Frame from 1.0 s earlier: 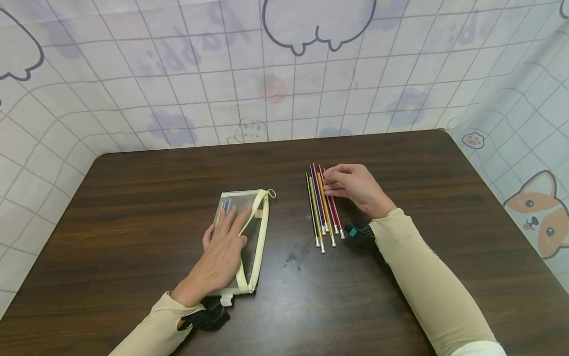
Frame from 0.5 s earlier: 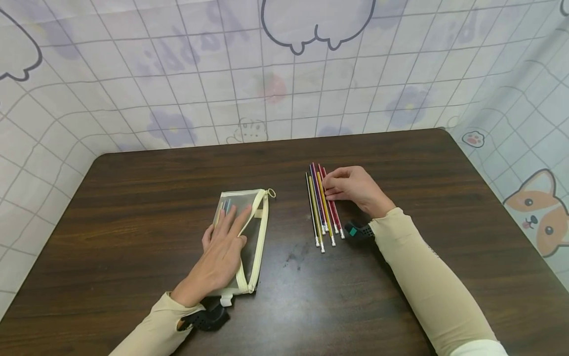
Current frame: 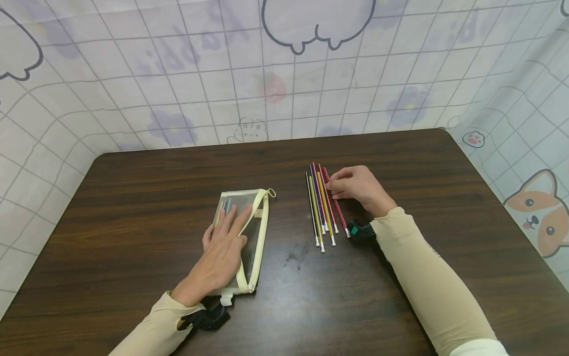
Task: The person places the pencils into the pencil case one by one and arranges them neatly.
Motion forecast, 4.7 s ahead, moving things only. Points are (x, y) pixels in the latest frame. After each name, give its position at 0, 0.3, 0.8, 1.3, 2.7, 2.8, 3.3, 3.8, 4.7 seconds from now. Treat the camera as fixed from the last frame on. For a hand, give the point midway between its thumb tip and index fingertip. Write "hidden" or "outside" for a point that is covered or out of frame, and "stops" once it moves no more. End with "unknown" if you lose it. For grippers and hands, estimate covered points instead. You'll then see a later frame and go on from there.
red striped pencil: (336, 202) (338, 201) (336, 202) (336, 202) (339, 201) (340, 201) (335, 200) (324, 203) (301, 217)
right hand: (325, 185) (328, 186) (328, 188) (329, 189) (330, 188) (331, 187) (325, 184) (316, 186) (296, 198)

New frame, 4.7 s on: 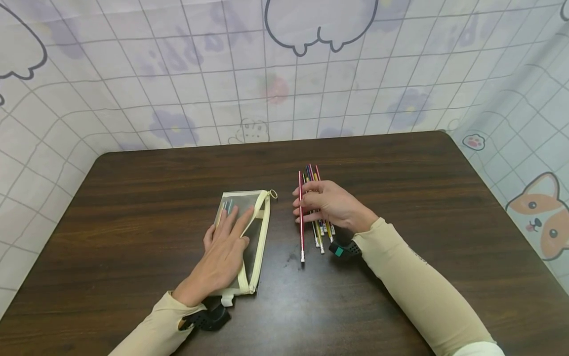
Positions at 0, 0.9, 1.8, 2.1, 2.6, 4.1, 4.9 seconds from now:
red striped pencil: (301, 218) (277, 227) (263, 239) (259, 239) hidden hidden hidden
right hand: (297, 198) (279, 210) (264, 223) (259, 226) (259, 225) (312, 177) (318, 189)

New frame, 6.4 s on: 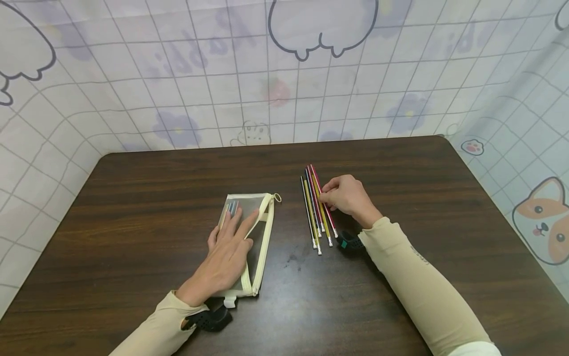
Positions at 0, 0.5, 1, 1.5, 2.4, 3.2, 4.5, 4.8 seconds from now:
red striped pencil: (324, 201) (324, 200) (316, 200) (303, 211) (283, 227) (269, 232) (257, 238) hidden
right hand: (318, 195) (318, 195) (310, 196) (298, 204) (279, 220) (270, 225) (257, 236) (257, 235)

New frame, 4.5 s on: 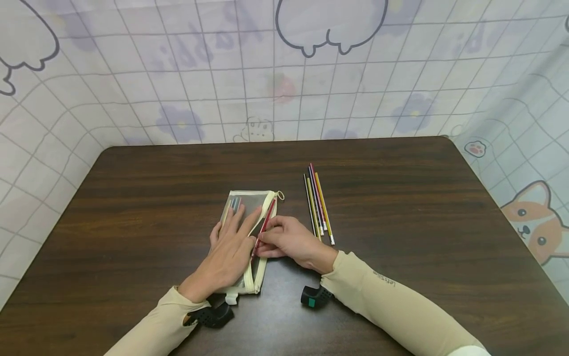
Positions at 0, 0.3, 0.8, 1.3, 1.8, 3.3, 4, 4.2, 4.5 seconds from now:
right hand: (260, 233) (260, 232) (272, 215) (295, 192) (308, 182) (317, 189) (318, 195) stops

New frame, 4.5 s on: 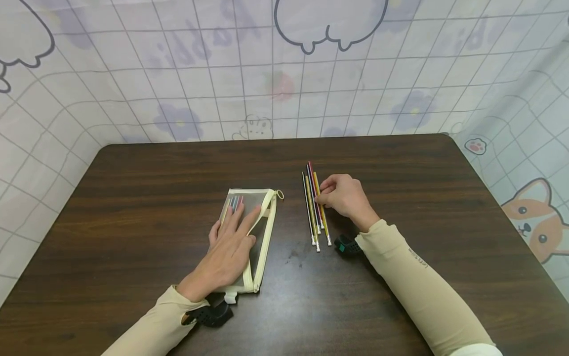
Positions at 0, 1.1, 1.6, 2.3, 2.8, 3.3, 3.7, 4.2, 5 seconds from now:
yellow striped pencil: (322, 209) (323, 209) (325, 209) (324, 207) (323, 205) (313, 208) (301, 218) (284, 228) (268, 237)
right hand: (316, 195) (314, 197) (316, 196) (315, 193) (315, 190) (308, 192) (299, 199) (285, 211) (272, 220)

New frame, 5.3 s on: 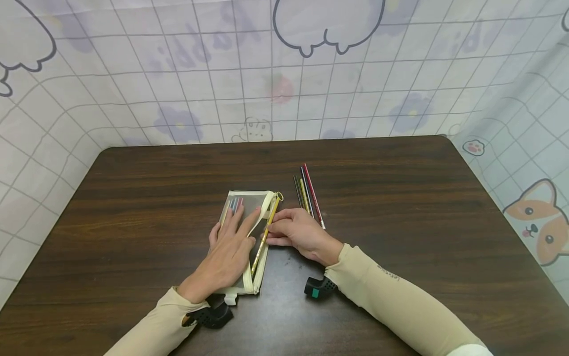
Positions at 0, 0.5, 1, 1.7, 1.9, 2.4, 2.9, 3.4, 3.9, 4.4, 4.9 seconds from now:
right hand: (268, 224) (265, 227) (266, 220) (301, 187) (306, 185) (310, 189) (312, 189) (310, 191) (312, 195) (317, 197) (318, 194)

